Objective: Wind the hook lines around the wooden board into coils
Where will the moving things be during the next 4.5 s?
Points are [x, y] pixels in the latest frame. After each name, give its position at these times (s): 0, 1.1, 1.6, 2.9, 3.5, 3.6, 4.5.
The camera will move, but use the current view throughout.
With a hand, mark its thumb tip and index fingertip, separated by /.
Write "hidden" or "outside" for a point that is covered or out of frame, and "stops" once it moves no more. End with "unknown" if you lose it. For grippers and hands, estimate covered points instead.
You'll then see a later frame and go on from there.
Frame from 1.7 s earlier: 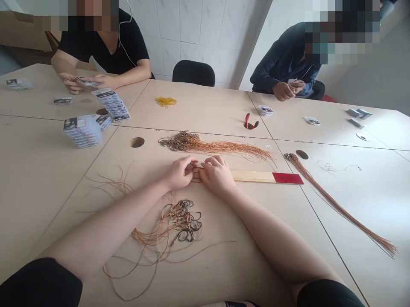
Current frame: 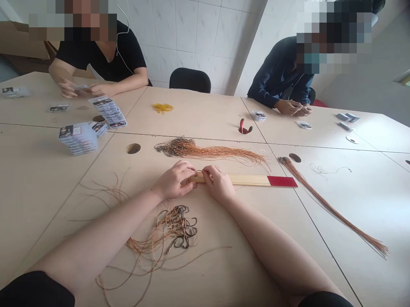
wooden board with red end: [241, 180] [241, 180] [241, 180] [241, 180] [230, 176] stops
orange line with hook: [199, 171] [198, 174] [198, 174] [197, 168] [212, 167] [212, 167] [216, 165]
left hand: [193, 184]/[198, 177] [196, 182]/[199, 180] [196, 182]/[198, 180] [187, 169]/[189, 169] [180, 165]/[181, 166] [180, 165]/[181, 166] [181, 163]/[176, 158]
right hand: [205, 172]/[202, 174] [202, 175]/[197, 174] [201, 177]/[195, 174] [208, 174]/[203, 169] [234, 174]/[234, 167] [238, 175]/[238, 168] [259, 170]/[259, 170]

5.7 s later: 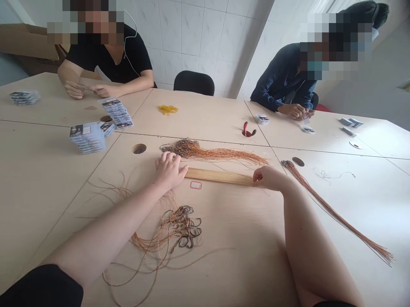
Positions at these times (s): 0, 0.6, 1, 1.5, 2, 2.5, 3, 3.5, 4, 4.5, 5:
wooden board with red end: [233, 178] [234, 179] [233, 182] [236, 182] [237, 181] [238, 181] [238, 181] [243, 186] stops
orange line with hook: [219, 170] [220, 170] [219, 168] [216, 160] [217, 160] [218, 160] [217, 157] hidden hidden hidden hidden
left hand: [187, 166]/[182, 163] [187, 166]/[183, 159] [186, 166]/[182, 159] [187, 166]/[182, 154] [188, 166]/[181, 155] [189, 167]/[186, 156] [195, 179]/[196, 168] [198, 188]/[200, 179] stops
right hand: [255, 185]/[258, 185] [256, 181]/[255, 180] [257, 177]/[256, 179] [254, 162]/[252, 162] [254, 162]/[253, 161] [254, 161]/[253, 161] [251, 160]/[249, 160] [197, 207]/[197, 211] [202, 206]/[190, 209] [202, 204]/[202, 208] [220, 204]/[220, 209]

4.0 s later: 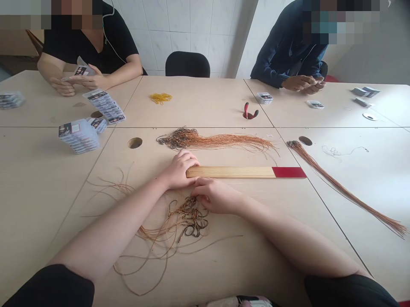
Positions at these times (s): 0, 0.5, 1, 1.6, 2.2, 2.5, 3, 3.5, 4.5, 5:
orange line with hook: [192, 201] [192, 200] [192, 203] [208, 204] [229, 201] [235, 199] [244, 178] [250, 161] [240, 186] [235, 181]
left hand: [199, 178]/[200, 168] [200, 178]/[200, 168] [200, 179]/[200, 168] [200, 179]/[200, 168] [200, 178]/[200, 168] [200, 178]/[200, 168] [200, 178]/[200, 168] [200, 178]/[198, 164] [198, 178]/[199, 161] [194, 178]/[197, 160]
right hand: [204, 196]/[192, 200] [204, 194]/[205, 198] [222, 192]/[223, 198] [256, 199]/[248, 202] [295, 190]/[300, 198] [299, 179]/[305, 188] unknown

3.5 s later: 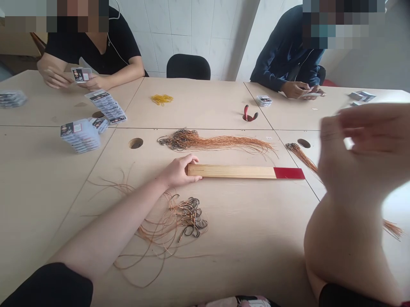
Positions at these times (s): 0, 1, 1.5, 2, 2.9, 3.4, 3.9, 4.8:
orange line with hook: [250, 162] [240, 187] [234, 182] [234, 184] [250, 194] [253, 194] [255, 195] [256, 194]
left hand: [200, 178]/[198, 164] [198, 178]/[200, 162] [194, 179]/[198, 161] [195, 180]/[198, 160] [192, 175]/[197, 155] [189, 174]/[196, 156] [191, 172]/[196, 157] [191, 176]/[199, 174]
right hand: [331, 131]/[335, 122] [193, 170]/[189, 169] [180, 269]/[138, 269] unknown

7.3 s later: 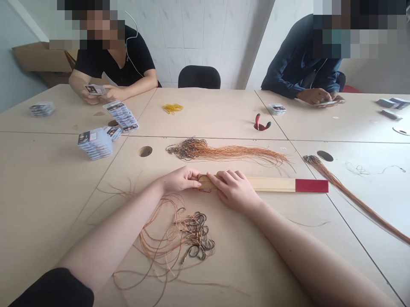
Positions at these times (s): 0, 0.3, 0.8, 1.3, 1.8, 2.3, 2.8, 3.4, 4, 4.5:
orange line with hook: [275, 213] [277, 214] [276, 215] [275, 211] [275, 210] [272, 207] stops

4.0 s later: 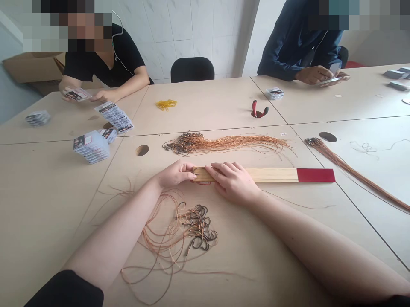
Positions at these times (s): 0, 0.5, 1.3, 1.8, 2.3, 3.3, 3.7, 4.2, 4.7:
wooden board with red end: [263, 175] [263, 175] [263, 175] [263, 175] [256, 168] [254, 166] [254, 166] stops
left hand: [198, 178]/[204, 179] [198, 178]/[203, 179] [198, 178]/[203, 178] [198, 177]/[204, 178] [198, 178]/[203, 179] [202, 182]/[208, 179] [204, 183]/[209, 178] [198, 176]/[210, 169] [197, 175]/[209, 168]
right hand: [217, 180]/[206, 168] [217, 180]/[206, 167] [212, 183]/[207, 168] [212, 182]/[208, 166] [212, 180]/[208, 166] [216, 172]/[213, 164] [216, 172]/[213, 168] [216, 171]/[215, 171] [216, 172]/[216, 172]

